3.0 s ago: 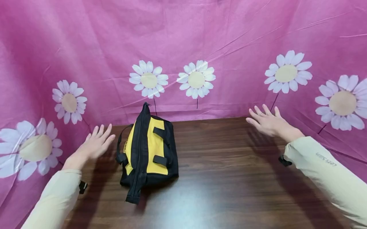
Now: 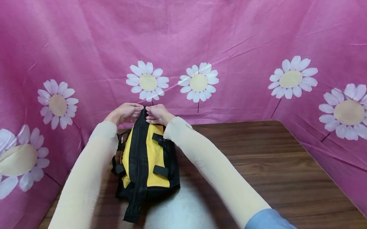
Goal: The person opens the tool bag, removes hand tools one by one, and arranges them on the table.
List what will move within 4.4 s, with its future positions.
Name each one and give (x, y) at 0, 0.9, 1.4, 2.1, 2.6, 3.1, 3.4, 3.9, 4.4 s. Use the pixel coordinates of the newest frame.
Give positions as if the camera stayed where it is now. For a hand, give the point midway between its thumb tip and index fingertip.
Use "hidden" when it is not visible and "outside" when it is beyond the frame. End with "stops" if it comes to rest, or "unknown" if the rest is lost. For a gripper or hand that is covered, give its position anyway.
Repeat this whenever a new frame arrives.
black and yellow tool bag: (147, 162) (147, 163) (147, 163) (147, 163) (147, 163) (144, 155) stops
left hand: (145, 107) (147, 108) (146, 108) (145, 108) (141, 120) (134, 116) (133, 114) (133, 114) (133, 145)
right hand: (147, 108) (144, 113) (145, 114) (144, 129) (143, 129) (139, 132) (139, 147) (140, 177) (139, 178)

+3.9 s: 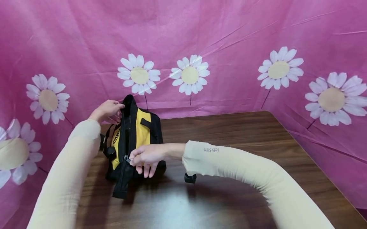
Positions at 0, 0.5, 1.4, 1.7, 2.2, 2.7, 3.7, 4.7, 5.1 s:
black and yellow tool bag: (135, 146) (135, 146) (133, 147) (135, 146) (133, 146) (131, 146) (132, 146) (129, 142) (130, 143)
left hand: (125, 109) (125, 138) (125, 148) (120, 147) (109, 145) (109, 139) (117, 133) (102, 132) (98, 131)
right hand: (133, 167) (132, 168) (131, 171) (129, 170) (120, 198) (119, 173) (128, 136) (147, 132) (160, 128)

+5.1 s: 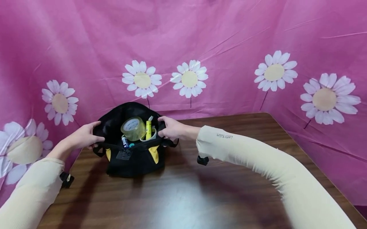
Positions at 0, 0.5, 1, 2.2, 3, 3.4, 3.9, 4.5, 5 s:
black and yellow tool bag: (132, 141) (133, 142) (132, 141) (137, 148) (134, 146) (135, 144) (135, 144) (133, 145) (131, 145)
left hand: (104, 131) (104, 135) (108, 142) (112, 159) (114, 155) (115, 155) (114, 149) (112, 150) (110, 152)
right hand: (161, 127) (163, 131) (160, 137) (161, 153) (158, 151) (146, 126) (131, 112) (134, 120) (138, 122)

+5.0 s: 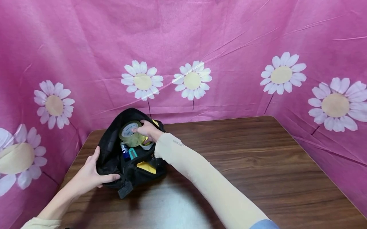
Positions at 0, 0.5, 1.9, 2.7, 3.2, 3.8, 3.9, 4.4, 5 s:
roll of clear packing tape: (132, 134) (133, 134) (131, 136) (128, 139) (135, 129) (166, 110) (170, 110) (181, 118) (180, 129)
right hand: (138, 126) (139, 127) (139, 131) (134, 130) (141, 118) (173, 101) (177, 101) (188, 111) (188, 122)

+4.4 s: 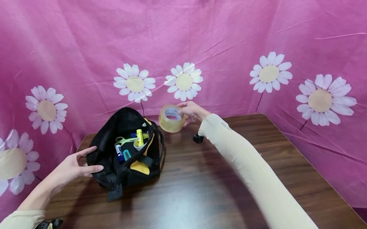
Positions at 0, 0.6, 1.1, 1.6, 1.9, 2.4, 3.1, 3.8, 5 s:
roll of clear packing tape: (173, 118) (172, 129) (173, 131) (173, 133) (173, 133) (172, 134) stops
right hand: (181, 112) (180, 122) (182, 125) (182, 126) (182, 126) (183, 125) (173, 104) (129, 109) (124, 153)

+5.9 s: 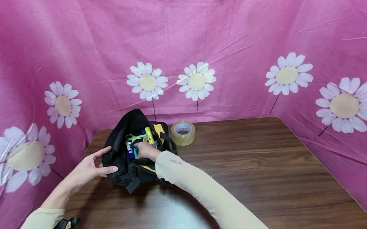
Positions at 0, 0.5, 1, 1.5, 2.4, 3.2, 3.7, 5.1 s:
teal utility knife: (136, 153) (134, 153) (134, 152) (133, 148) (131, 143) (147, 127) (174, 116) (207, 132)
left hand: (115, 158) (114, 158) (114, 158) (115, 158) (116, 157) (114, 154) (108, 152) (111, 156)
right hand: (137, 153) (138, 153) (137, 154) (135, 151) (130, 137) (147, 119) (175, 108) (210, 128)

